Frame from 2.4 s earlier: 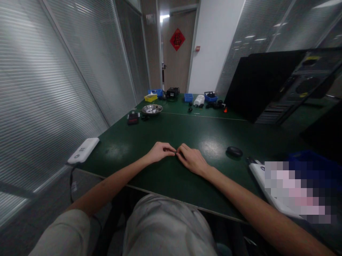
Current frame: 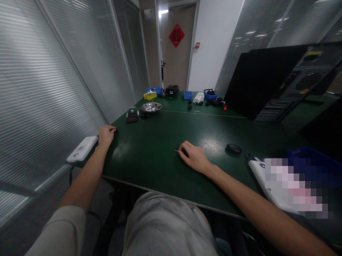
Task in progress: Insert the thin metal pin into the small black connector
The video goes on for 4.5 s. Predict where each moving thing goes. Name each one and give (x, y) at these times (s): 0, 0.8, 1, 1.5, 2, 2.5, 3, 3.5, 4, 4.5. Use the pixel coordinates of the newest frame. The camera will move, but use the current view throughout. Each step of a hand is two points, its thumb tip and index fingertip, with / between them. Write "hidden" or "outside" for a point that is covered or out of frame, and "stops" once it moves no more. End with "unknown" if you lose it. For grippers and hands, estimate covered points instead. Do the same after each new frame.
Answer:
small black connector: (115, 131) (115, 131) (129, 131) (172, 148) (172, 150) stops
left hand: (115, 130)/(117, 129) (114, 130)/(115, 130) (129, 131)/(130, 132) (171, 150)/(173, 147) (171, 152)/(173, 150) (171, 153)/(173, 151) (171, 153)/(173, 151) (172, 154)/(174, 151) (172, 154)/(174, 151) (170, 147)/(171, 147)

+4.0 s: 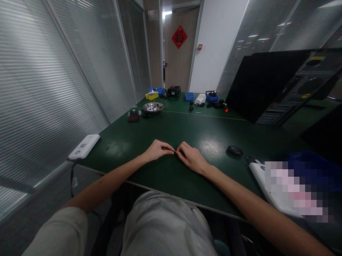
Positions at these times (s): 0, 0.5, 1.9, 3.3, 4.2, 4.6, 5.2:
small black connector: (174, 151) (172, 152) (147, 134) hidden (175, 148) stops
left hand: (174, 154)/(175, 151) (172, 147)/(172, 147) (146, 135)/(149, 133) unknown
right hand: (178, 153)/(178, 153) (178, 153)/(178, 153) (182, 149)/(183, 150) stops

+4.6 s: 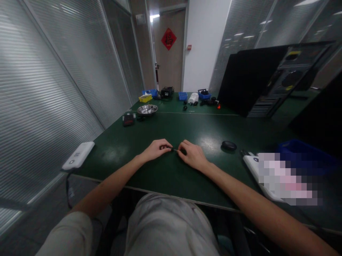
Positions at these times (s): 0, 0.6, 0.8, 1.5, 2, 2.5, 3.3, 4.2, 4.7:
small black connector: (172, 149) (172, 149) (172, 151) (171, 149) (171, 150) (167, 146) (112, 135) stops
left hand: (171, 150)/(173, 148) (171, 151)/(173, 149) (172, 152)/(173, 150) (171, 150)/(172, 149) (168, 144)/(172, 145) (169, 149)/(170, 147) (112, 135)/(112, 133) stops

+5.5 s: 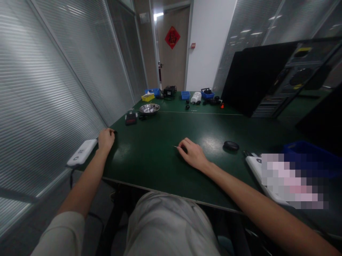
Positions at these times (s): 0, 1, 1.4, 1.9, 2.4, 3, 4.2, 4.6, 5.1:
small black connector: (115, 133) (116, 135) (117, 135) (117, 134) (117, 134) (174, 146) (173, 149) stops
left hand: (113, 133)/(114, 132) (118, 133)/(117, 132) (118, 133)/(117, 132) (117, 134)/(117, 132) (117, 133)/(118, 132) (171, 146)/(174, 143) (172, 151)/(174, 149) stops

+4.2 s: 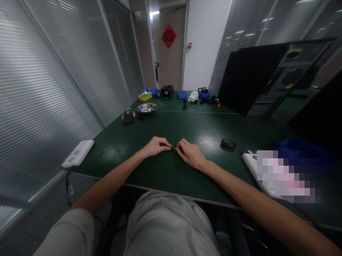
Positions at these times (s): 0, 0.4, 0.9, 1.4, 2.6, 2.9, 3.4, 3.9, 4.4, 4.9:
small black connector: (172, 148) (173, 148) (173, 148) (171, 149) (116, 131) stops
left hand: (171, 150)/(173, 148) (171, 150)/(173, 148) (172, 151)/(174, 148) (170, 144)/(172, 144) (118, 132)/(120, 130) (114, 131)/(116, 129) stops

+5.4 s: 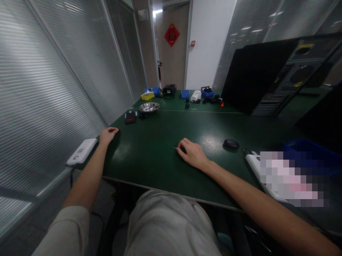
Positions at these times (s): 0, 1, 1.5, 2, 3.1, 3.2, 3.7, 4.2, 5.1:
small black connector: (118, 132) (118, 132) (140, 138) (172, 147) (171, 148) (172, 148) (173, 149) (171, 150) (169, 145)

